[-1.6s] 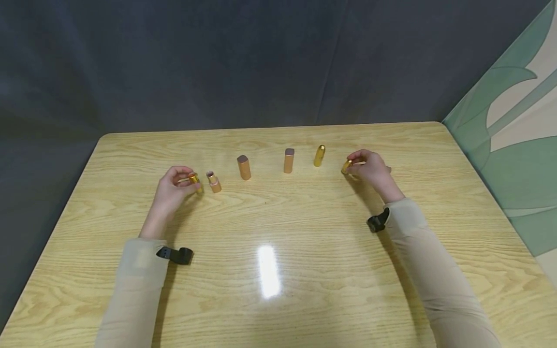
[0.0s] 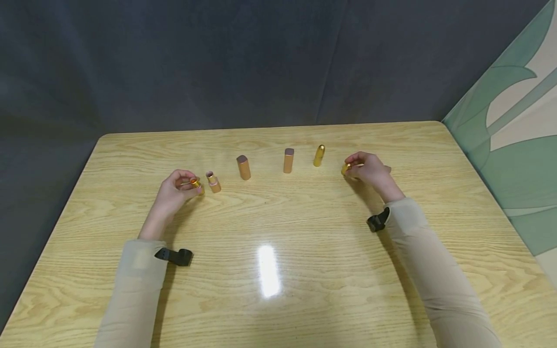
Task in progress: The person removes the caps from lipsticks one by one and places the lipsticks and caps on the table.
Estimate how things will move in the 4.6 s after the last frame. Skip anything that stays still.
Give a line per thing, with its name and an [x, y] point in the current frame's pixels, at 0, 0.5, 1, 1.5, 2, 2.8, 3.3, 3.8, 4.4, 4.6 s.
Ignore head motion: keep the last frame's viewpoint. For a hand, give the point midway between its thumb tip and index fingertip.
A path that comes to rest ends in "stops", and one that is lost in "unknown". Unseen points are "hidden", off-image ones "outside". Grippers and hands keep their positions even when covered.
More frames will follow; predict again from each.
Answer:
gold rounded lipstick cap: [321, 151] [321, 151] [321, 151] [321, 151] [321, 151] [323, 153] [328, 151] [329, 147] stops
left hand: [204, 185] [205, 184] [206, 184] [204, 182] [203, 181] [203, 182] [204, 182] [202, 181] [188, 163] [197, 160]
right hand: [352, 168] [352, 163] [351, 148] [336, 148] [329, 151] [331, 151] [336, 149] [336, 146] [339, 141] [337, 141]

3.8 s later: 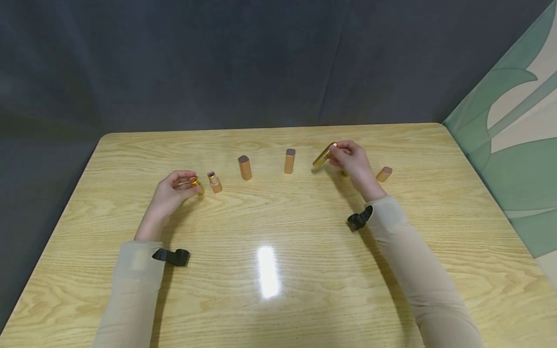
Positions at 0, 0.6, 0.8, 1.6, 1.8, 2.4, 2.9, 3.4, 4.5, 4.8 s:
gold lipstick tube: [320, 159] [321, 156] [319, 156] [302, 168] [298, 174] [288, 185] stops
gold rounded lipstick cap: [331, 148] [332, 145] [331, 144] [312, 154] [307, 159] [295, 169] stops
left hand: [203, 180] [189, 163] [198, 161] [256, 177] [267, 180] [285, 182] [291, 183] stops
right hand: [338, 147] [340, 142] [338, 142] [320, 152] [315, 156] [302, 166] [296, 169] stops

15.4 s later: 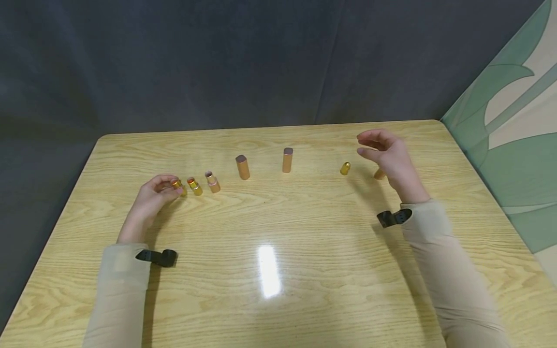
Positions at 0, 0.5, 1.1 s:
right hand: [363, 143] [340, 147] [320, 148]

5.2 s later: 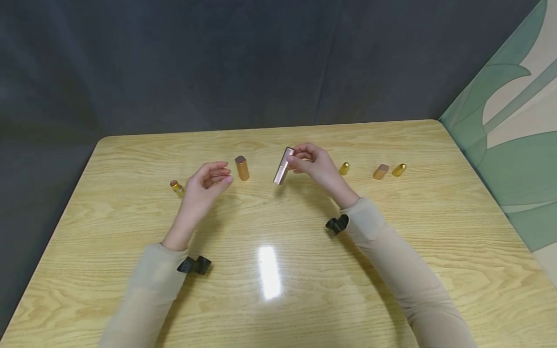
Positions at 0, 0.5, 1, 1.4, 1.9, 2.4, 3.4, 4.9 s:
rose-gold lipstick tube: [280, 176] [275, 182] [273, 185] [272, 189] [272, 189] [274, 189] [273, 187] [271, 181]
rose-gold faceted lipstick cap: [286, 158] [282, 162] [278, 166] [276, 167] [276, 167] [277, 167] [279, 166] [299, 152]
left hand: [235, 171] [266, 180] [280, 180] [280, 177] stops
right hand: [296, 155] [290, 161] [286, 165] [284, 165] [283, 165] [284, 165] [286, 164] [307, 148]

